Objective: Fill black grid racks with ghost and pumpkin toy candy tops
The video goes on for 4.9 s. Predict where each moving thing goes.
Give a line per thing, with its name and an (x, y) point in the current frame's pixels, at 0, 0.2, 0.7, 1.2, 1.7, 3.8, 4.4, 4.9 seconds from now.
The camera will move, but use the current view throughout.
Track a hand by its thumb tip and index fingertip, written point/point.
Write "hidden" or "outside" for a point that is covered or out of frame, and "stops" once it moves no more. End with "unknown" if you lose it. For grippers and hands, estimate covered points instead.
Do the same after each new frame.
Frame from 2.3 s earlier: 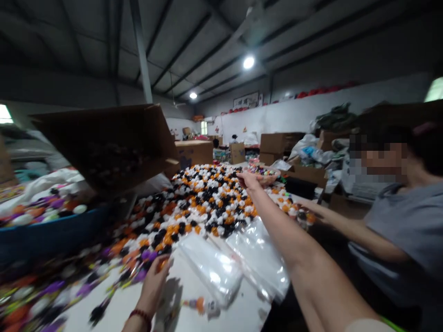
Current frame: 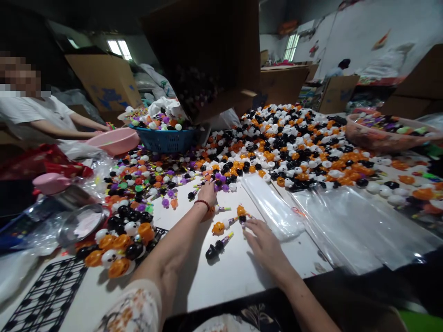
purple candy stick body: hidden hidden (247, 215) (246, 219) (235, 223) hidden hidden hidden
left hand: (218, 189)/(216, 186) (221, 192)/(219, 192) (234, 191)/(236, 187) unknown
right hand: (248, 231)/(243, 224) (243, 228)/(241, 216) (243, 217)/(244, 207) (248, 226)/(246, 215) (240, 227)/(236, 222) unknown

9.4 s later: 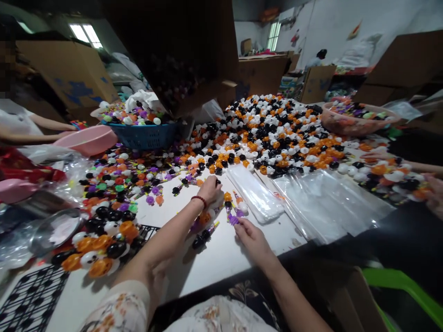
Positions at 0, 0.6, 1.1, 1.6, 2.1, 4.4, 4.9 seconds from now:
purple candy stick body: (233, 219) (226, 218) (230, 223) (229, 231) (231, 236) (237, 219) (237, 219)
black toy top: (218, 184) (212, 216) (216, 218) (217, 228) (218, 235) hidden hidden
left hand: (223, 185)/(219, 185) (211, 207)/(211, 214) (215, 212)/(220, 216) (216, 216)/(216, 229) (218, 219)/(215, 234) (200, 201)/(200, 203) (192, 197)/(196, 204)
right hand: (235, 225)/(232, 221) (227, 227)/(223, 220) (231, 231)/(226, 221) (228, 239)/(224, 229) (227, 240)/(225, 238) (207, 175)/(212, 178) unknown

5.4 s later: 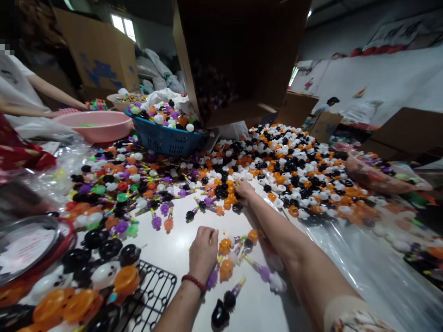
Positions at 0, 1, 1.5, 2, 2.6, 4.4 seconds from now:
black candy stick body: hidden (233, 240) (232, 246) (230, 254) (225, 253) hidden
right hand: (229, 186)/(230, 184) (238, 247)/(236, 234) (237, 250)/(231, 243) (233, 255)/(231, 253) (229, 253)/(228, 256) (230, 244)/(225, 230)

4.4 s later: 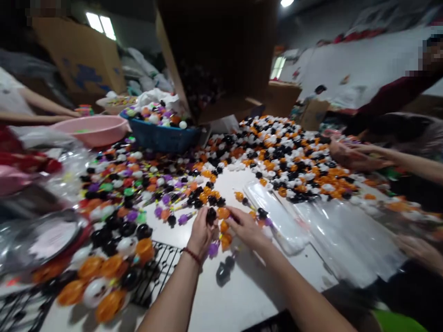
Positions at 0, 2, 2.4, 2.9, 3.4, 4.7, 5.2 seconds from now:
orange candy stick body: (223, 213) (240, 205) (232, 207) (226, 215) (224, 215) (224, 222) (221, 219)
right hand: (225, 219)/(220, 209) (242, 206)/(239, 204) (235, 210)/(231, 202) (228, 215)/(225, 213) (225, 218)/(224, 212) (222, 226)/(219, 228) unknown

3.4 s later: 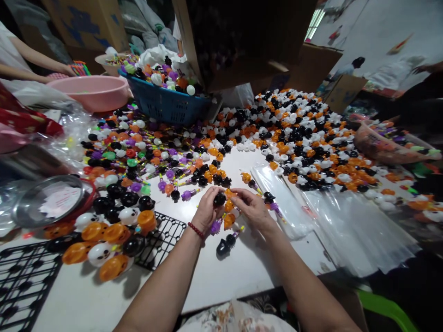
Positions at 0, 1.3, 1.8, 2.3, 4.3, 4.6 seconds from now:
right hand: (231, 199)/(230, 192) (227, 207)/(224, 208) unknown

